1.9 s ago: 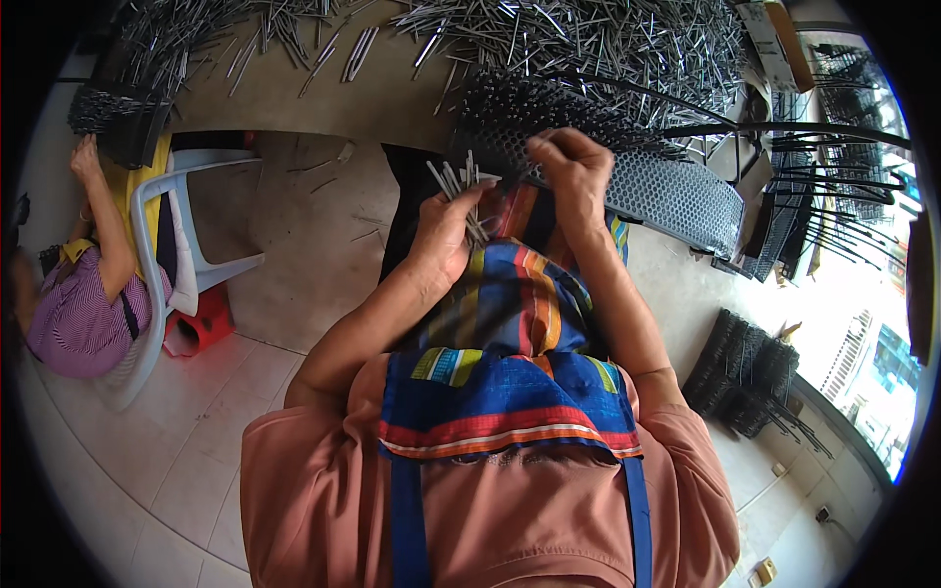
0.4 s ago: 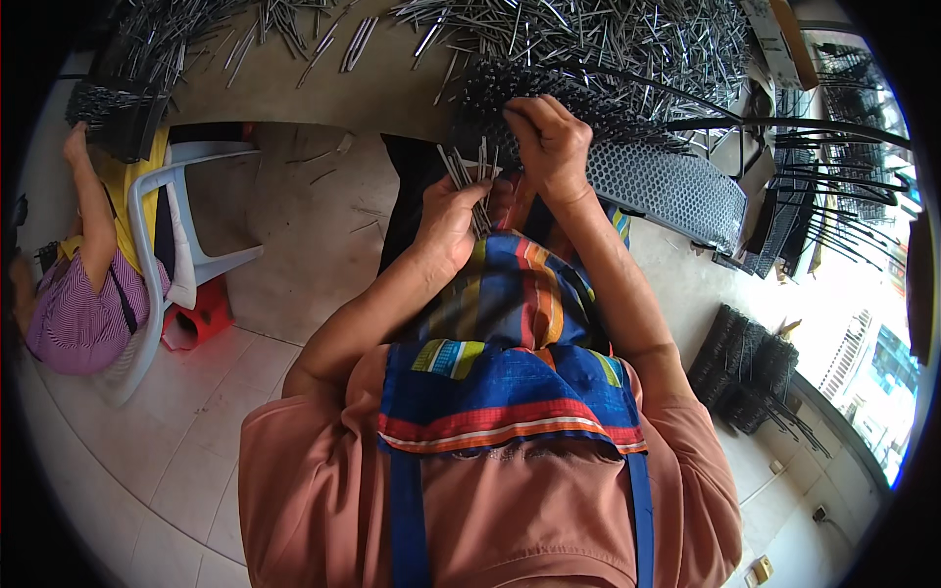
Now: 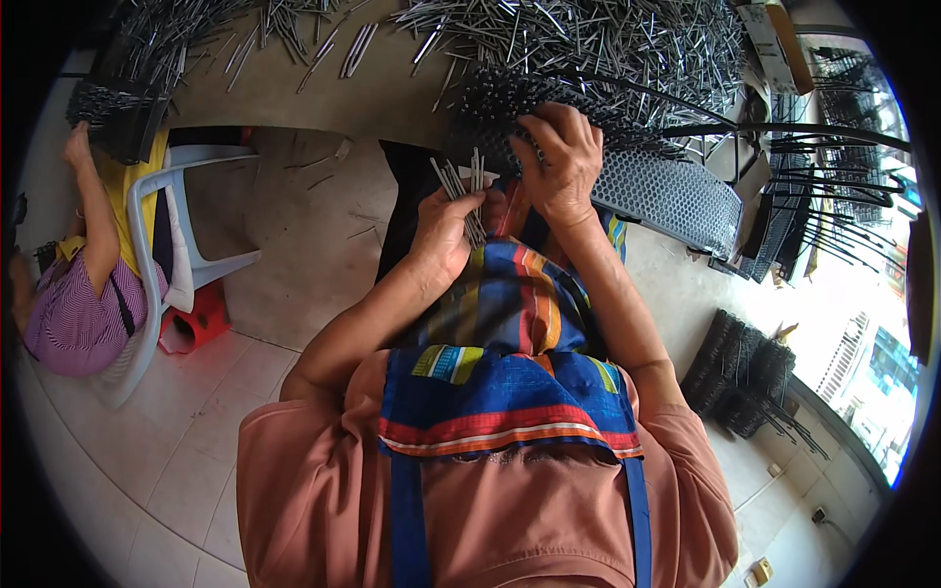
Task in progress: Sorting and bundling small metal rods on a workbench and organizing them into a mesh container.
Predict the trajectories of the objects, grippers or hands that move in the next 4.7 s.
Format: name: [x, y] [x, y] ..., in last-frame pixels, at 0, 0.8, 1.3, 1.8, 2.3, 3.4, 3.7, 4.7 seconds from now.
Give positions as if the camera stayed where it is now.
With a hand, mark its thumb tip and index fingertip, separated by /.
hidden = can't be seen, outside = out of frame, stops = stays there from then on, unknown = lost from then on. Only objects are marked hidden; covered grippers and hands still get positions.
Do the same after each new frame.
small bundle of thin metal rods: [466, 191] [454, 198] [460, 199] [473, 201] [494, 198] [501, 204] [503, 202] [503, 213]
left hand: [480, 191]/[487, 183] [467, 197]/[477, 187] [478, 201]/[484, 192] [496, 197]/[505, 190] [518, 204]/[530, 203] [516, 211]/[521, 202] [516, 210]/[520, 199] [512, 220]/[522, 204]
right hand: [521, 136]/[530, 120] [516, 123]/[526, 115] [524, 125]/[531, 118] [506, 164]/[514, 158] [542, 162]/[542, 163] [543, 128]/[550, 122] [537, 132]/[542, 126] [575, 138]/[578, 130]

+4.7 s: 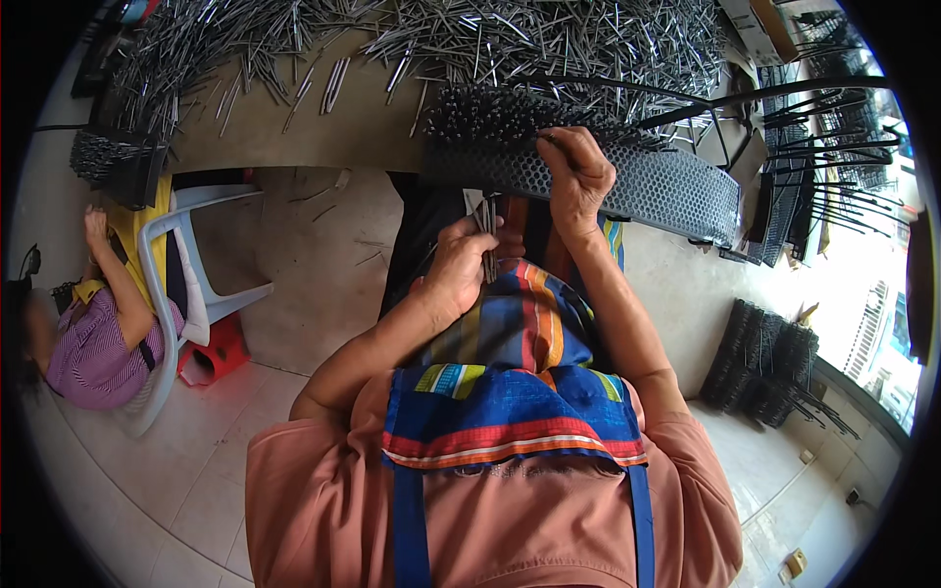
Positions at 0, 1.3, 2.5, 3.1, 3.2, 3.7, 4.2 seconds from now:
small bundle of thin metal rods: [487, 229] [514, 213] [502, 211] [504, 217] stops
left hand: [496, 235]/[505, 218] [519, 224]/[524, 212] [510, 221]/[515, 210] [512, 223]/[520, 215] stops
right hand: [546, 145]/[547, 137] [542, 176]/[555, 151] [538, 167]/[551, 162] [568, 148]/[574, 145] [559, 153]/[565, 148] [542, 150]/[546, 145] [545, 164]/[547, 151]

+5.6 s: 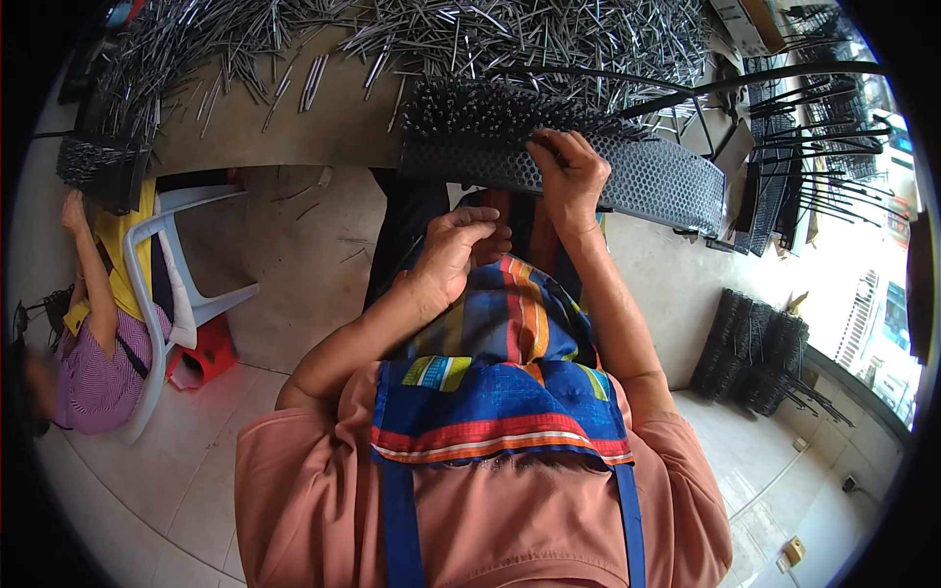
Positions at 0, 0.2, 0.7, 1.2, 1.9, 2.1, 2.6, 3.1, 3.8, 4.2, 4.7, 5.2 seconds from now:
left hand: [491, 225]/[497, 215] [488, 227]/[495, 215] [489, 233]/[497, 222] [459, 211]/[472, 198] unknown
right hand: [537, 147]/[542, 137] [538, 147]/[542, 135] [541, 151]/[545, 142] [541, 149]/[545, 139] [532, 139]/[534, 131] [535, 143]/[535, 130] [540, 150]/[543, 121] [548, 143]/[549, 129] [552, 170]/[558, 157] [539, 204]/[543, 194] [535, 207]/[542, 194] [530, 208]/[536, 195]

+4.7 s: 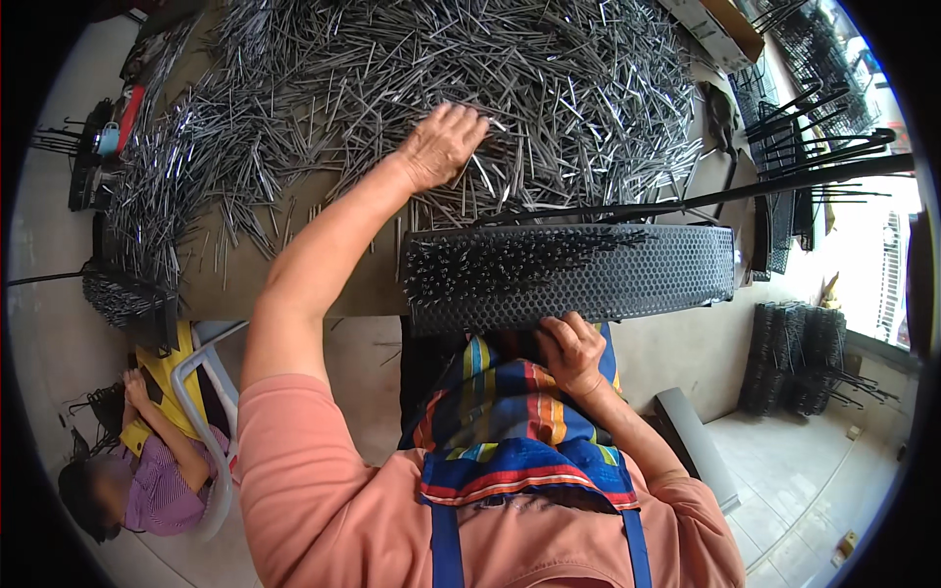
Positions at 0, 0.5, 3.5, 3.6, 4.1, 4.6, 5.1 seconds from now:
thick bundle of thin metal rods: hidden hidden [357, 141] [347, 140] [272, 179] [355, 177] [338, 137]
left hand: [453, 146]/[479, 114] [460, 141]/[474, 122] [373, 160]/[368, 149] [362, 156]/[357, 146] [293, 176]/[293, 165] [366, 177]/[356, 171] [360, 149]/[351, 145]
right hand: [544, 333]/[549, 323] [539, 336]/[543, 326] [473, 105]/[495, 83] [458, 119]/[474, 91] [351, 223]/[319, 211] [467, 184]/[452, 180] [461, 217]/[447, 205]

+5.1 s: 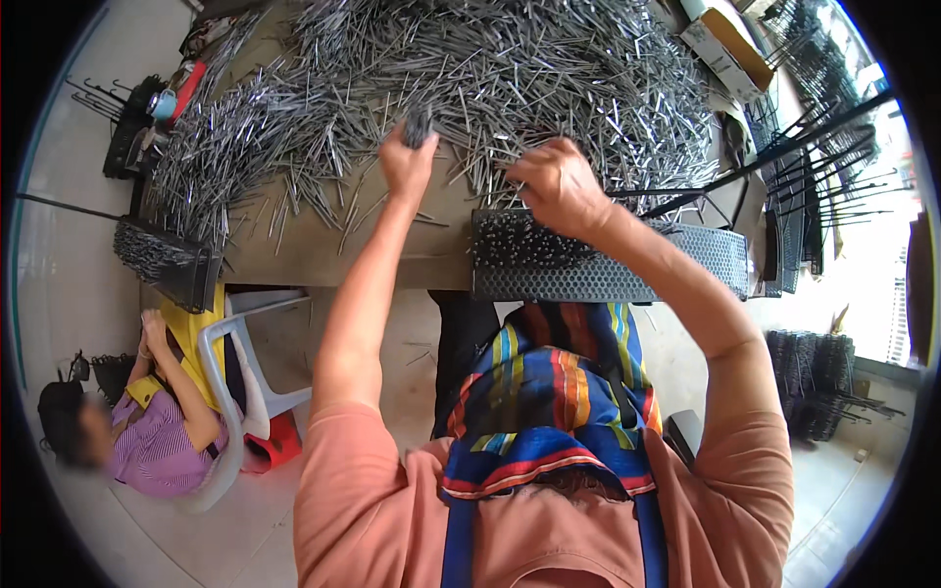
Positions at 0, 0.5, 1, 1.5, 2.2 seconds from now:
thick bundle of thin metal rods: [416, 126] [435, 178] [551, 368] [543, 347] [562, 334]
left hand: [434, 139]/[426, 135] [463, 190]/[462, 176] [567, 386]/[570, 365] [561, 363]/[562, 340] [578, 345]/[578, 329]
right hand: [526, 196]/[515, 184] [555, 284]/[554, 263] [576, 335]/[559, 323] [568, 331]/[572, 340] [636, 261]/[635, 253]

